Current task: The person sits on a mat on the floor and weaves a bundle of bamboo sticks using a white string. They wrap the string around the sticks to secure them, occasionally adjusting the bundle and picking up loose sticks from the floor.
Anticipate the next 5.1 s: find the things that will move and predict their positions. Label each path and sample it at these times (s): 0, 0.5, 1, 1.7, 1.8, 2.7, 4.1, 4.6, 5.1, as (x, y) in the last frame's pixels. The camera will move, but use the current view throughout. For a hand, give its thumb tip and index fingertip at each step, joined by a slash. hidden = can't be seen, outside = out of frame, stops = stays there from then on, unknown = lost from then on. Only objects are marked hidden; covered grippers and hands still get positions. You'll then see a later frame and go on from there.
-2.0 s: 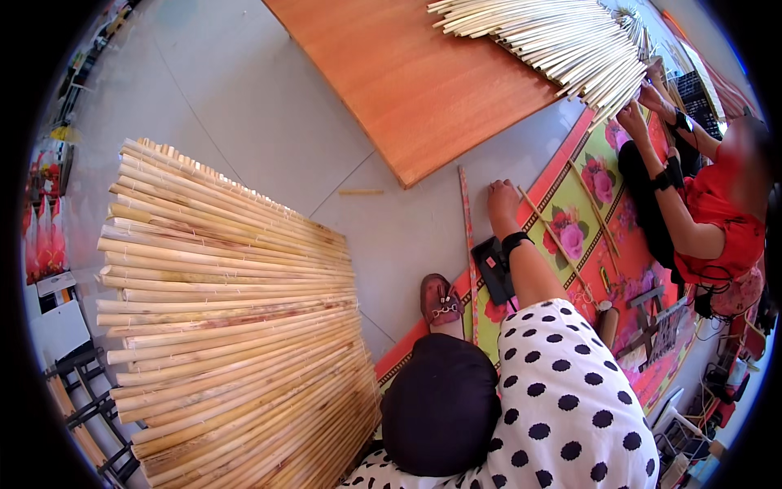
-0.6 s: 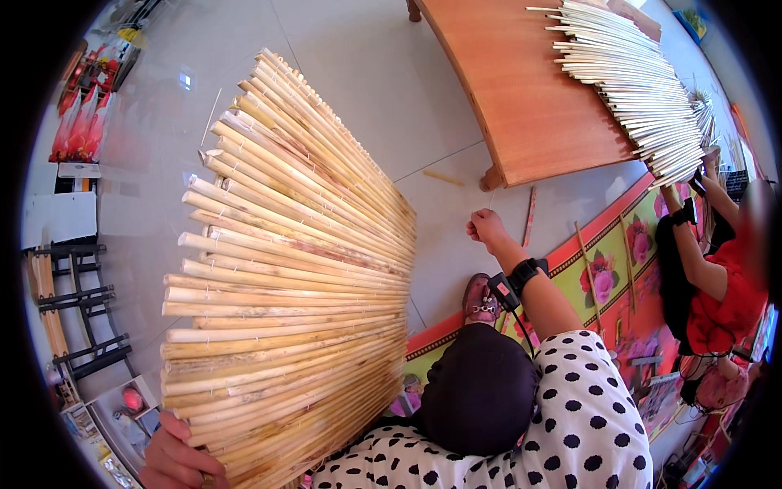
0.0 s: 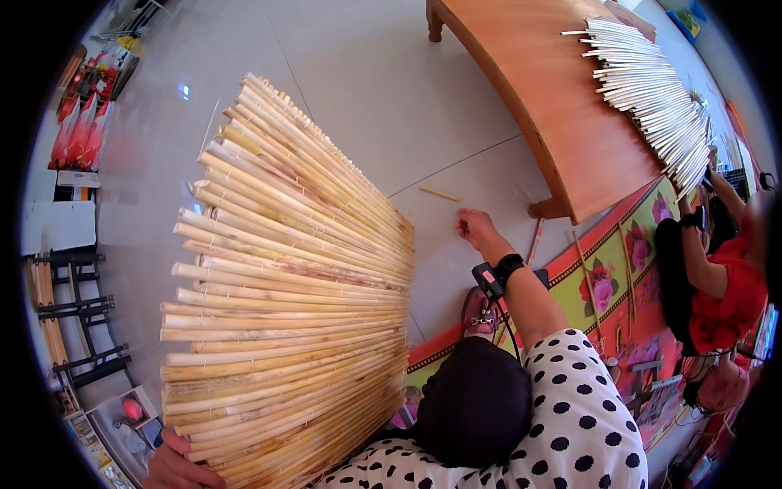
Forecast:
woven bamboo stick panel: (293, 287) (299, 276) (300, 277) (273, 330) (267, 361) (274, 473) (279, 268) stops
left hand: outside outside outside/(180, 480) (189, 465)/(193, 460) (176, 438)/(187, 438) (159, 429)/(165, 424) (103, 419)/(110, 417) (104, 443)/(111, 446) (107, 449)/(120, 449)
right hand: (458, 213)/(456, 210) (480, 193)/(479, 190) (489, 174)/(493, 171) (506, 271)/(509, 263) (534, 272)/(537, 264) outside (482, 184)/(489, 181) (485, 182)/(490, 181) (481, 170)/(485, 170)

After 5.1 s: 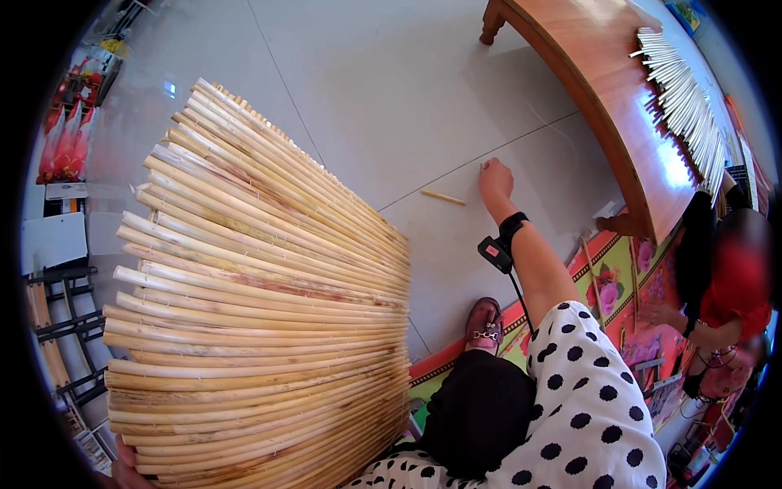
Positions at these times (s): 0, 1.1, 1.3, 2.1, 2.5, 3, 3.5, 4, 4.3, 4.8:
woven bamboo stick panel: (269, 300) (266, 295) (267, 294) (259, 296) (257, 308) (214, 430) outside outside outside outside
short bamboo offcut: (444, 197) (444, 197) (444, 197) (443, 193) (435, 159) (257, 79) (257, 79) (257, 79) hidden hidden
right hand: (483, 168)/(488, 168) (484, 174)/(486, 175) (486, 183)/(491, 181) (469, 191)/(469, 190) (448, 188)/(451, 174) (463, 244)/(457, 232) outside outside outside outside

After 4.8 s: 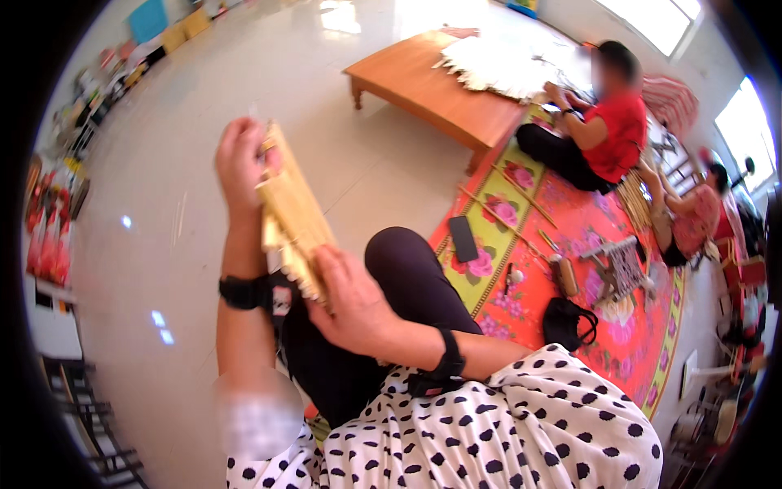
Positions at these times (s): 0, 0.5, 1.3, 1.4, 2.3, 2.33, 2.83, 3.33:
woven bamboo stick panel: (293, 214) (329, 224) (339, 233) (333, 234) (303, 192) (302, 191) (329, 235) (337, 239)
white string with needle: (262, 281) (253, 327) (321, 314) (323, 314) (289, 295) (287, 293) (299, 309) (295, 284)
left hand: (261, 124)/(267, 126) (173, 202)/(187, 198) (330, 207)/(335, 213) (338, 206)/(343, 213) (353, 230)/(351, 229) (352, 233)/(350, 232) (365, 300)/(364, 299) (340, 295)/(336, 295)
right hand: (318, 298)/(322, 246) (370, 265)/(371, 224) (384, 256)/(408, 182) (381, 236)/(406, 161) (394, 228)/(370, 177) (397, 234)/(371, 178) (409, 303)/(387, 246) (407, 296)/(388, 253)

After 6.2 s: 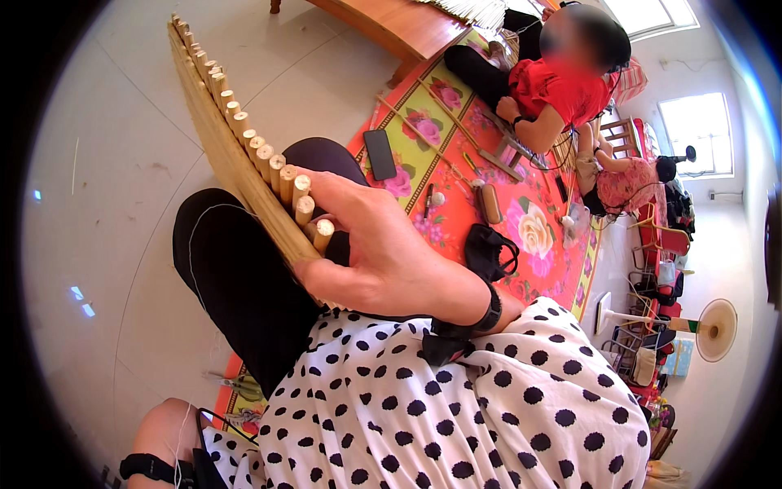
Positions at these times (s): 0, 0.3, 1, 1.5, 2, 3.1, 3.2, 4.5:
woven bamboo stick panel: (244, 159) (223, 169) (213, 155) (219, 151) (213, 153) (210, 154) (208, 155) (216, 162)
white string with needle: hidden (140, 282) (170, 298) (179, 292) (169, 292) hidden hidden (167, 294)
right hand: (307, 258)/(280, 178) (311, 270)/(289, 184) (349, 257)/(323, 196) (361, 256)/(344, 186) (354, 257)/(335, 188) (337, 280)/(313, 212) (337, 280)/(312, 210) (330, 285)/(299, 221)

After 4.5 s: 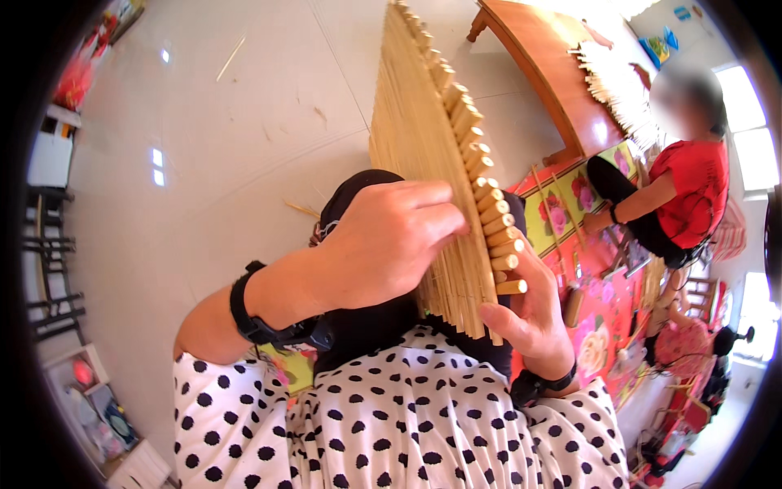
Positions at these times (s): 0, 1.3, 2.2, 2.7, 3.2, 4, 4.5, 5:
woven bamboo stick panel: (440, 159) (373, 169) (371, 164) (374, 164) (374, 166) (383, 172) (388, 159) (389, 163)
left hand: (445, 234)/(455, 228) (317, 269)/(327, 253) (303, 275)/(317, 263) (302, 268)/(323, 260) (318, 275)/(337, 264) (328, 262)/(333, 255) (340, 256)/(325, 246) (331, 268)/(329, 258)
right hand: (483, 310)/(478, 247) (404, 328)/(393, 255) (413, 329)/(404, 256) (411, 328)/(402, 255) (408, 328)/(402, 256) (399, 323)/(399, 247) (395, 325)/(401, 244) (387, 327)/(392, 247)

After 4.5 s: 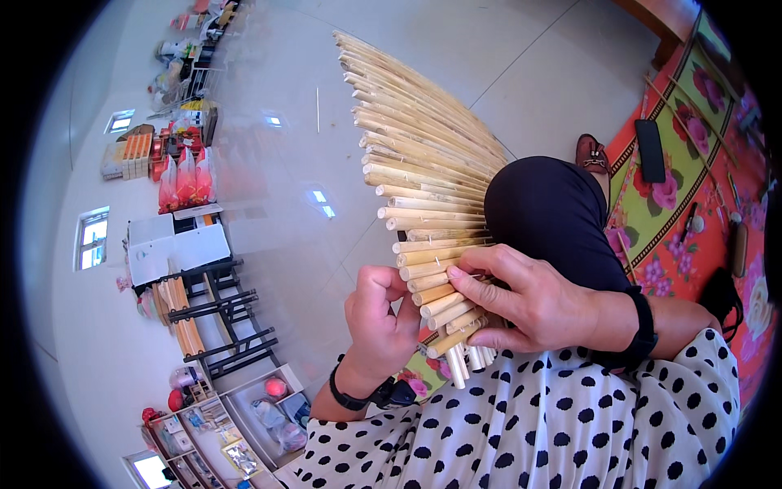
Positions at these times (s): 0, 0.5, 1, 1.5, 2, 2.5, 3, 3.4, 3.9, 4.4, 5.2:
woven bamboo stick panel: (424, 189) (430, 191) (439, 224) (440, 209) (308, 144) (438, 67) (513, 102) (524, 136) (481, 154) (462, 169) (448, 147)
white string with needle: hidden hidden (417, 300) (417, 300) (417, 300) (417, 300) (417, 300) (417, 300) (488, 292) (440, 335) (426, 332)
left hand: (421, 284)/(402, 281) (414, 296)/(402, 293) (342, 221)/(306, 189) (401, 162)/(363, 118) (243, 238)/(211, 210) (381, 189)/(384, 159) (524, 222)/(555, 244) (543, 239)/(566, 265) (481, 248)/(482, 235) (462, 241)/(468, 233) (437, 188)/(493, 162)
right hand: (476, 338)/(453, 270) (474, 339)/(453, 272) (481, 343)/(467, 275) (487, 319)/(507, 279) (499, 283)/(487, 254) (499, 265)/(476, 202) (553, 197)/(545, 180) (575, 161)/(563, 159) (538, 134)/(535, 138) (532, 162)/(528, 160) (519, 146)/(552, 151)

